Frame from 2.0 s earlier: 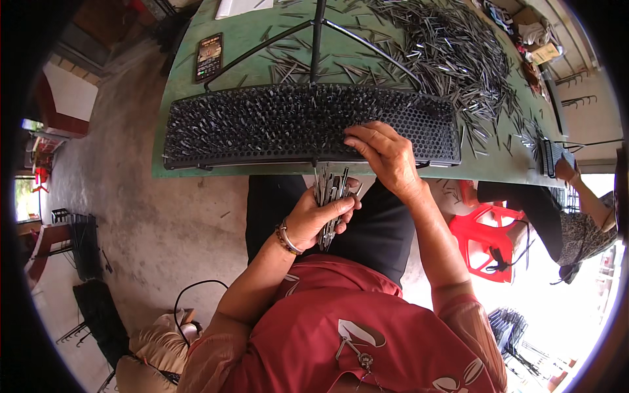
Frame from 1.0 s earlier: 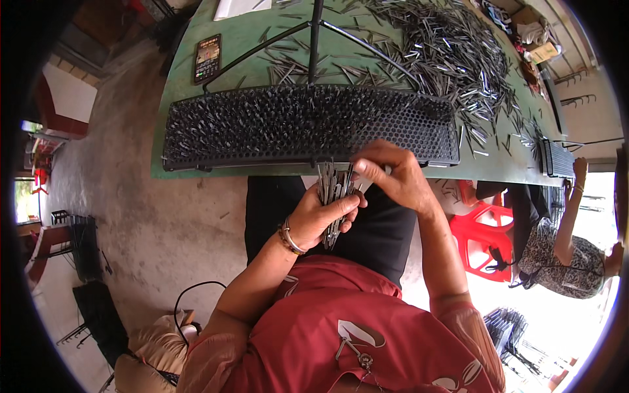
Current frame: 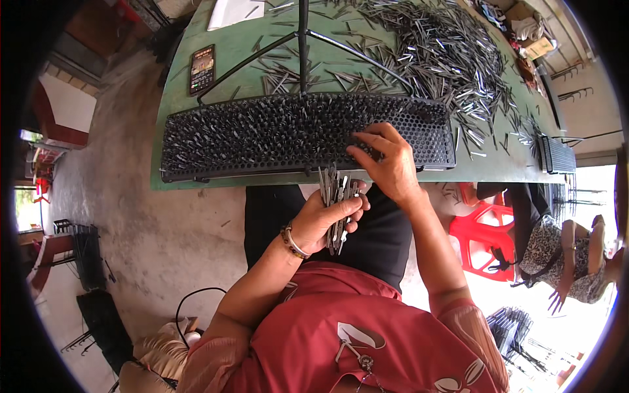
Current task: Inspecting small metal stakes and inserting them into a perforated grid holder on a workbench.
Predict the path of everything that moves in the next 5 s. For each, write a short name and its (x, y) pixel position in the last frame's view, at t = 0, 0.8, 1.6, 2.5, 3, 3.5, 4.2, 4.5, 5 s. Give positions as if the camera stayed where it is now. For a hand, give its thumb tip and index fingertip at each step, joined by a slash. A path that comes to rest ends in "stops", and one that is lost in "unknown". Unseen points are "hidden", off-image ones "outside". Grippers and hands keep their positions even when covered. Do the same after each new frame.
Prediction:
bundle of thin metal stakes: (336, 209) (349, 211) (351, 203) (349, 203) (351, 204) stops
left hand: (358, 200)/(363, 188) (374, 209)/(376, 200) (374, 198)/(378, 183) (373, 198)/(377, 184) (376, 200)/(380, 186) (375, 201)/(380, 186) (375, 205)/(381, 187) stops
right hand: (360, 148)/(360, 136) (363, 178)/(358, 183) (393, 114)/(388, 116) (369, 130)/(371, 119) (367, 134)/(366, 121) (367, 154)/(367, 150) (379, 116)/(379, 116) (373, 124)/(377, 117) (370, 128)/(375, 121)

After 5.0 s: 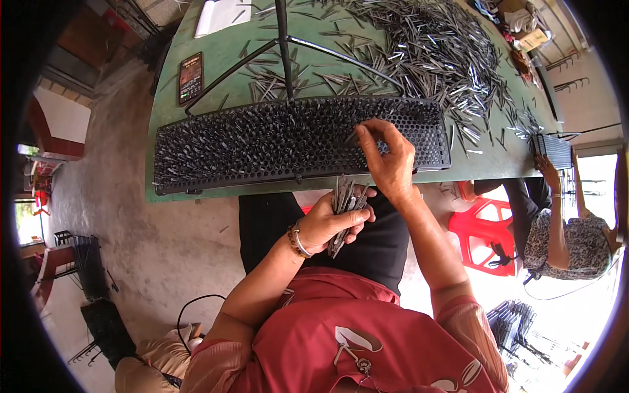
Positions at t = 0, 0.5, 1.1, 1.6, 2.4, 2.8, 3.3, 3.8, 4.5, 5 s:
right hand: (359, 132)/(365, 125) (355, 137)/(358, 128) (361, 133)/(361, 125) (356, 138)/(356, 128) (362, 140)/(362, 129) (363, 142)/(364, 131) (355, 176)/(353, 175) (368, 135)/(369, 126) (356, 154)/(356, 141) (360, 162)/(358, 165)

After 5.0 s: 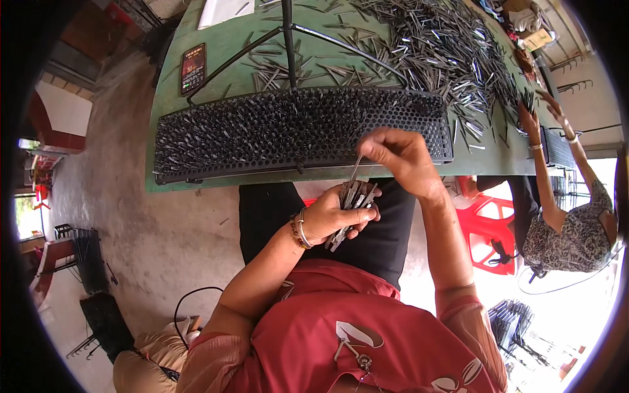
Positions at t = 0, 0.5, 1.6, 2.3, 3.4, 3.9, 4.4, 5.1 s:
bundle of thin metal stakes: (350, 212) (347, 210) (343, 204) (339, 201) (342, 204) (342, 204) (336, 210) (336, 211)
few thin metal stakes: hidden hidden hidden hidden hidden (363, 182) (355, 144) hidden
left hand: (373, 213)/(379, 195) (369, 209)/(376, 197) (367, 200)/(372, 190) (359, 194)/(363, 186) (359, 196)/(362, 181) (362, 195)/(365, 181) (353, 198)/(358, 186) (355, 199)/(362, 191)
right hand: (364, 152)/(361, 155) (357, 132)/(357, 125) (371, 147)/(373, 148) (361, 167)/(363, 165) (364, 148)/(362, 137) (365, 170)/(363, 171) (364, 132)/(366, 125) (357, 148)/(358, 137)

